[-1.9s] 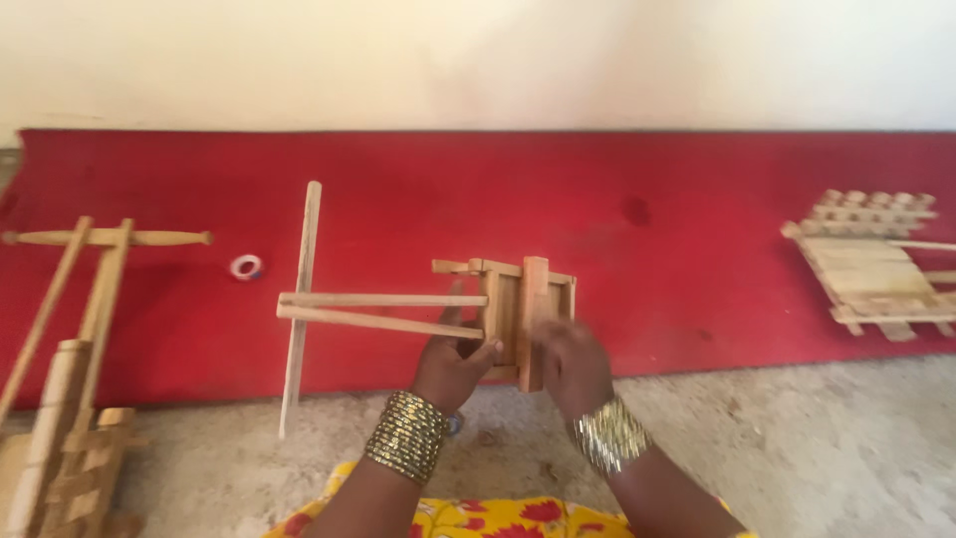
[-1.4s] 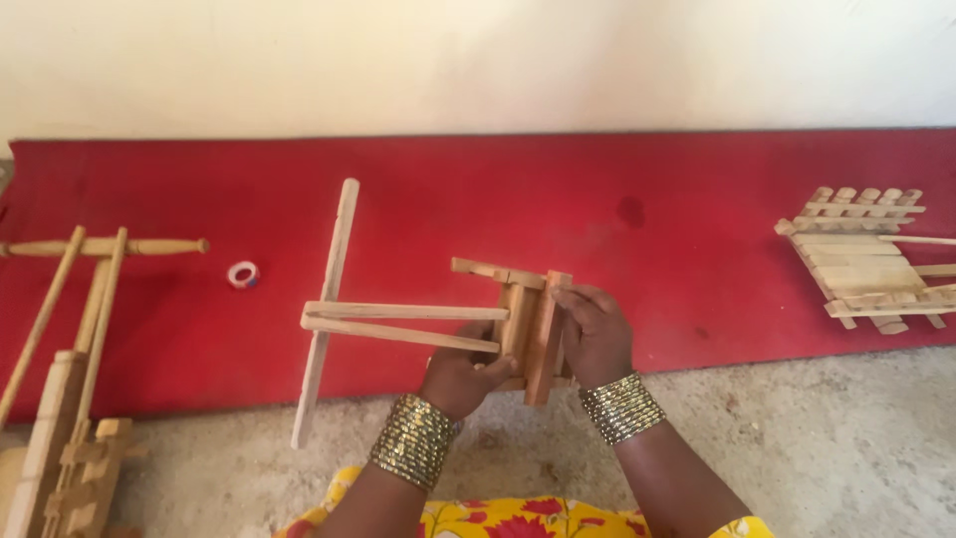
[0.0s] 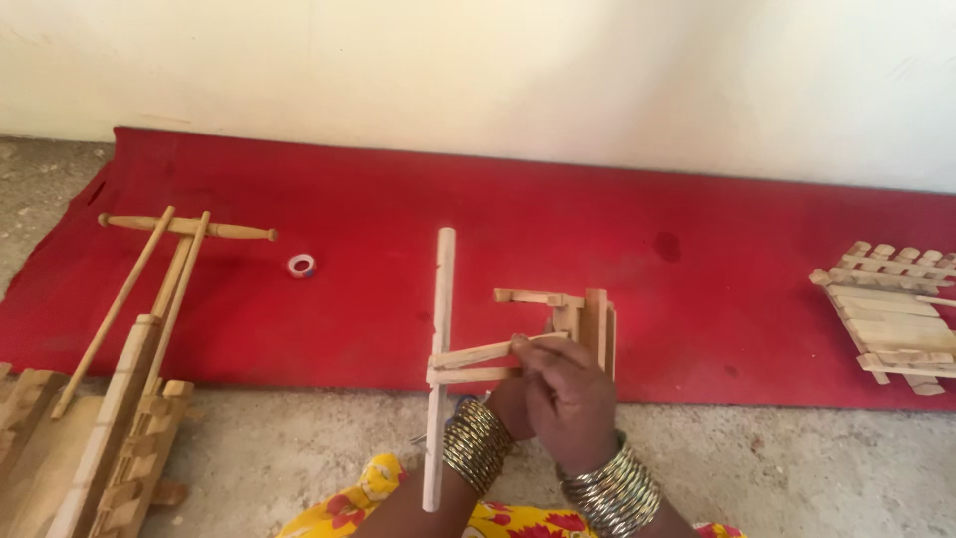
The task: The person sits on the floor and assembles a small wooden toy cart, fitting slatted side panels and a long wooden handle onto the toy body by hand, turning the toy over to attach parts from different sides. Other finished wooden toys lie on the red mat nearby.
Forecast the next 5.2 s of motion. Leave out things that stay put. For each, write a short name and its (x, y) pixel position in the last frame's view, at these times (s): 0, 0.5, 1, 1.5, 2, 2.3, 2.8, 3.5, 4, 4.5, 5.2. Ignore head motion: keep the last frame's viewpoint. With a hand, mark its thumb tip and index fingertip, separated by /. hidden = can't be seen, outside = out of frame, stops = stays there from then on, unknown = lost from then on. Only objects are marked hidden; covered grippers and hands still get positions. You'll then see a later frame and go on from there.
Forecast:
small wooden toy cart with long T-shaped handle: (569, 332) (578, 333) (575, 331) (570, 333) (562, 334) (560, 331) (561, 342) (585, 362) (580, 356) (594, 368) (546, 332)
left hand: (576, 387)/(578, 383) (574, 378)/(576, 372) (579, 375)/(577, 360) (579, 372)/(576, 349) (563, 378)/(561, 373) (529, 354)/(520, 351) (554, 386)/(552, 341) (582, 391)/(568, 331) (562, 373)/(555, 339) (594, 387)/(581, 337) (537, 341)/(526, 317)
right hand: (535, 369)/(520, 351) (533, 373)/(515, 353) (550, 372)/(535, 352) (551, 379)/(544, 356) (505, 378)/(501, 359) (507, 369)/(505, 354) (574, 352)/(567, 335) (588, 388)/(588, 367) (579, 406)/(572, 395) (621, 366)/(613, 346) (559, 389)/(555, 386)

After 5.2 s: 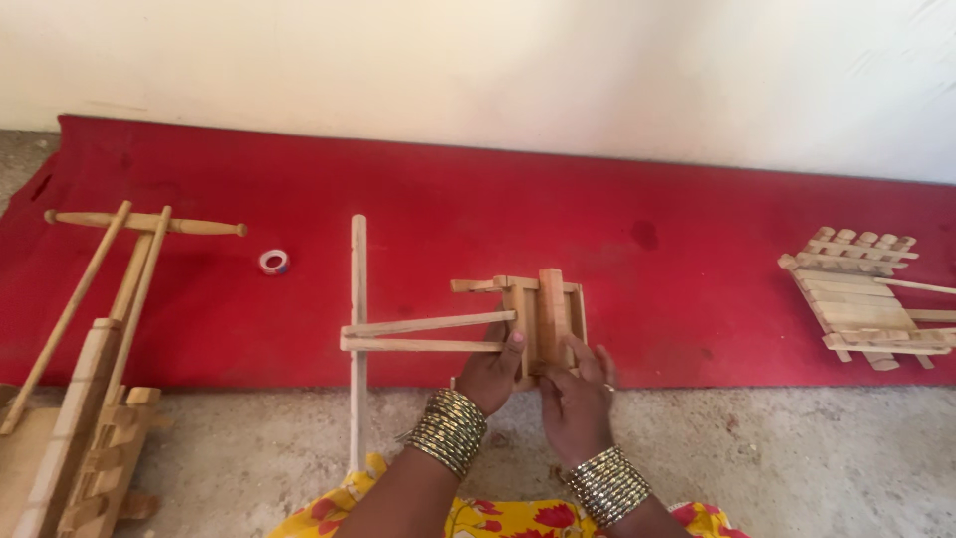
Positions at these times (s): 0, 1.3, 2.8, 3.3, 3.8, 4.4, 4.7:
small wooden toy cart with long T-shaped handle: (527, 323) (496, 322) (511, 343) (508, 341) (520, 346) (523, 345) (516, 338)
left hand: (520, 332)/(507, 309) (489, 320)/(488, 305) (501, 364)/(503, 340) (495, 363)/(497, 351) (511, 371)/(510, 336) (510, 367)/(512, 333) (504, 359)/(504, 340)
right hand: (542, 379)/(538, 376) (519, 390)/(511, 376) (563, 345)/(567, 332) (567, 354)/(564, 336) (576, 343)/(573, 328) (585, 347)/(580, 334) (564, 393)/(553, 384)

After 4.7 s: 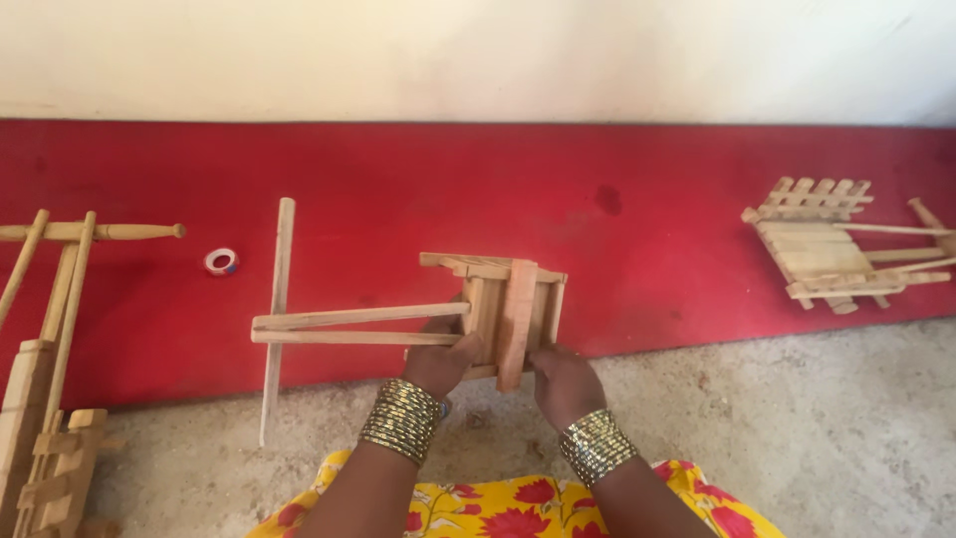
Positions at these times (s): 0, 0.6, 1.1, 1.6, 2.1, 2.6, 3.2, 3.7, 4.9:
small wooden toy cart with long T-shaped handle: (488, 317) (504, 316) (499, 319) (504, 318) (503, 318) (518, 328) (469, 312) (445, 307) (449, 327)
left hand: (477, 339)/(476, 319) (498, 332)/(498, 293) (488, 341)/(486, 310) (489, 317)/(493, 309) (487, 321)/(487, 307) (515, 335)/(510, 311) (457, 312)/(460, 312) (428, 304)/(434, 300) (407, 321)/(437, 317)
right hand: (540, 366)/(529, 358) (552, 364)/(547, 356) (565, 358)/(549, 346) (505, 381)/(492, 370) (505, 378)/(499, 372) (556, 317)/(544, 300) (527, 353)/(513, 340) (474, 384)/(463, 366) (489, 361)/(481, 342)

